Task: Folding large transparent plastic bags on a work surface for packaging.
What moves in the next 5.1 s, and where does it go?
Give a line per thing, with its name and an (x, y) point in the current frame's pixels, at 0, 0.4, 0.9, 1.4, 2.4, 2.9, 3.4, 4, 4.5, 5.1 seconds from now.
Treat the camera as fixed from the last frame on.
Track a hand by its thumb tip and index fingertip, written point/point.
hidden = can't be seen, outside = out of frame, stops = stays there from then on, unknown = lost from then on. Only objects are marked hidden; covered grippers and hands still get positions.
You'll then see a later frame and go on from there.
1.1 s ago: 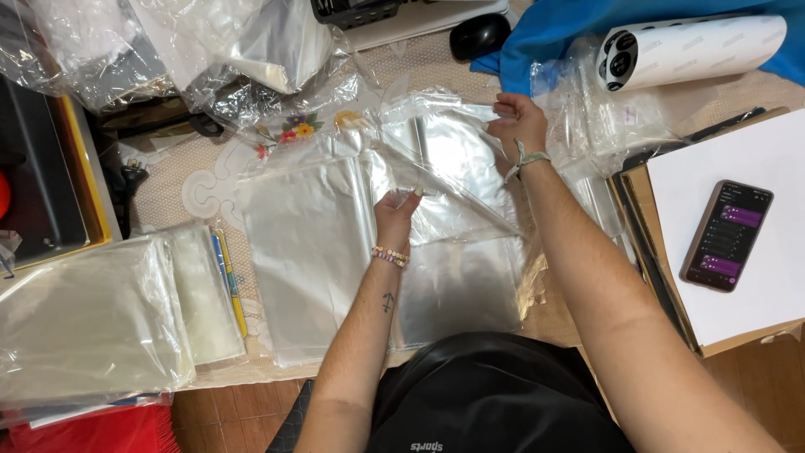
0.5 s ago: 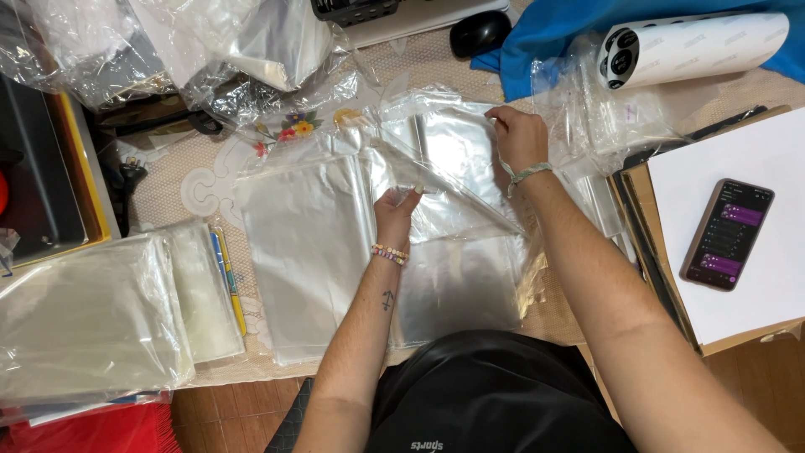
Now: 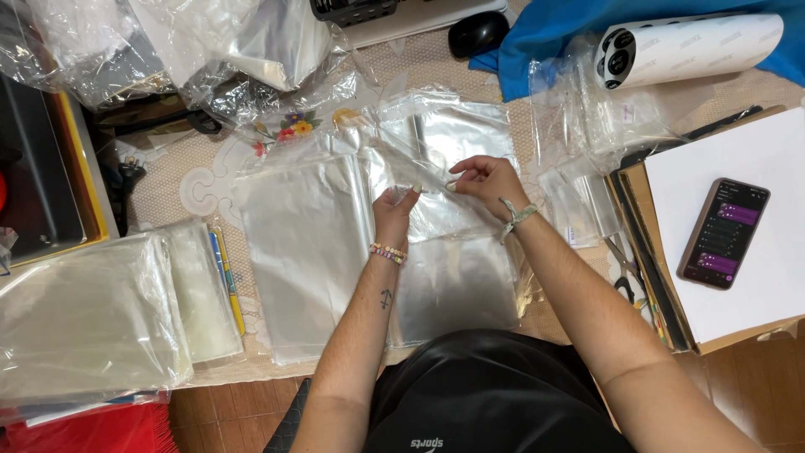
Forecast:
left hand: (422, 188)/(413, 190) (410, 188)/(409, 194) (417, 182)/(413, 192) (409, 191)/(401, 202) (413, 196)/(406, 199) (390, 192)/(399, 196) (417, 201)/(412, 195) (414, 200)/(408, 198) (410, 200)/(401, 208) (411, 199)/(398, 211)
right hand: (452, 189)/(451, 169) (429, 208)/(432, 195) (420, 216)/(415, 204) (468, 159)/(468, 128) (443, 195)/(438, 176) (426, 222)/(427, 203) (451, 187)/(449, 179) (455, 174)/(466, 133) (468, 164)/(474, 132) (461, 149)/(475, 129)

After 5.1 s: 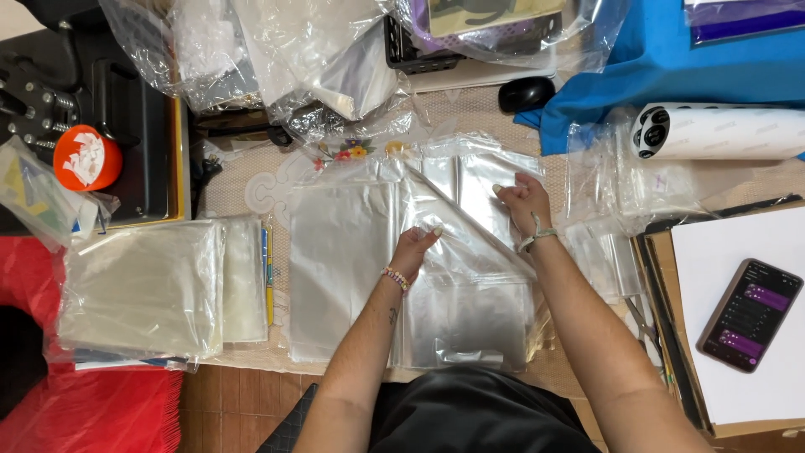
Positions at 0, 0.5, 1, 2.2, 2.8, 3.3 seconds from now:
right hand: (494, 191)/(510, 176) (455, 250)/(443, 236) (475, 220)/(483, 197) (506, 183)/(524, 164) (520, 165)/(521, 163) (493, 178)/(498, 181)

